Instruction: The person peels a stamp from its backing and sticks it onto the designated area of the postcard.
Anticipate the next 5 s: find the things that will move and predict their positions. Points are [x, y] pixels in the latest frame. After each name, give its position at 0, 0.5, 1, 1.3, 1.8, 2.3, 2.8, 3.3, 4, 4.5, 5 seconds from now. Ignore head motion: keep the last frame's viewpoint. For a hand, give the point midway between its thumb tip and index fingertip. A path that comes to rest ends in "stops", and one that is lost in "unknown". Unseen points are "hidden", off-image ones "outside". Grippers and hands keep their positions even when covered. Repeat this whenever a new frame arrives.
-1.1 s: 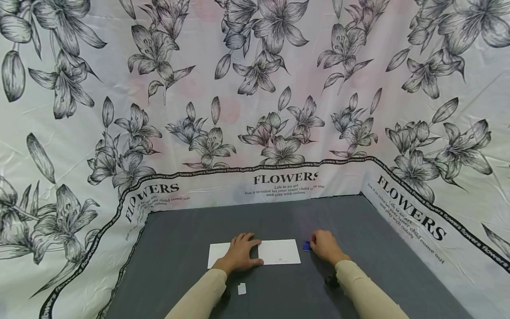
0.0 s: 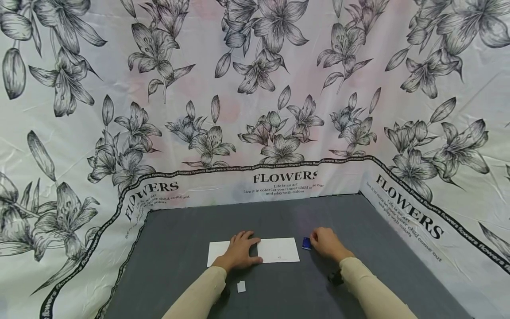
blue postage stamp: [307, 243] [307, 243] [306, 242] [305, 242] [302, 242] [298, 243] [293, 243] [291, 244] stops
right hand: [315, 239] [315, 238] [315, 239] [313, 239] [310, 239] [306, 239] [302, 239] [299, 240] stops

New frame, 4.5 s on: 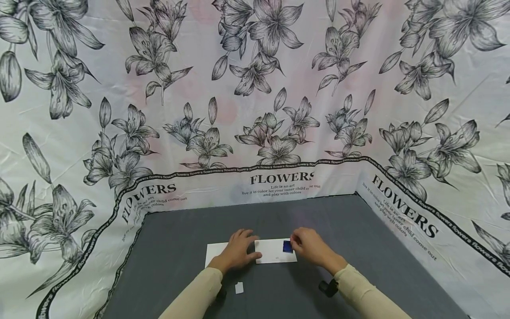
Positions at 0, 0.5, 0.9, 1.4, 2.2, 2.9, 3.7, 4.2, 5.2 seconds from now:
blue postage stamp: [288, 246] [285, 246] [283, 248] [280, 249] [279, 247] [278, 242] stops
left hand: [264, 245] [278, 240] [285, 242] [283, 243] [281, 240] [281, 242] [282, 242] [281, 244] [277, 242]
right hand: [296, 242] [294, 242] [292, 243] [289, 245] [287, 245] [284, 245] [281, 246] [282, 246] [292, 245]

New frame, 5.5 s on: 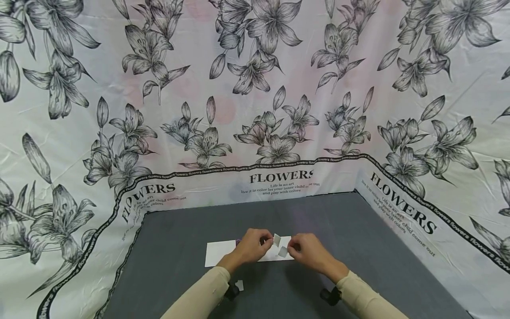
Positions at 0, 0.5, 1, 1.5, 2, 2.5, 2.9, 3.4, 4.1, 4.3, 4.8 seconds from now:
small white stamp backing paper: [283, 252] [281, 270] [280, 279] stops
right hand: [293, 249] [290, 265] [289, 273] [290, 275] [290, 267] [288, 254] [284, 247] [282, 248] [282, 247] [282, 245] [286, 239]

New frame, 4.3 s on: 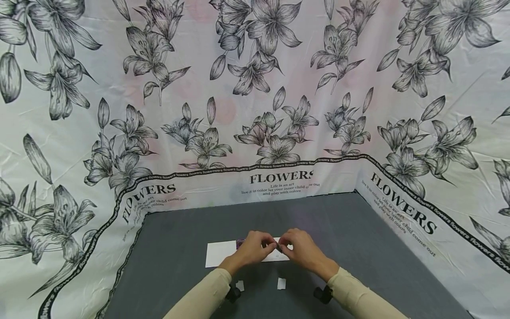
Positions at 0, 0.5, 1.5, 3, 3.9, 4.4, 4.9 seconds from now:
blue postage stamp: [279, 246] [282, 243] [286, 235] [287, 240] stops
left hand: [280, 245] [280, 240] [285, 232] [286, 238] stops
right hand: [283, 245] [286, 239] [292, 231] [295, 236] stops

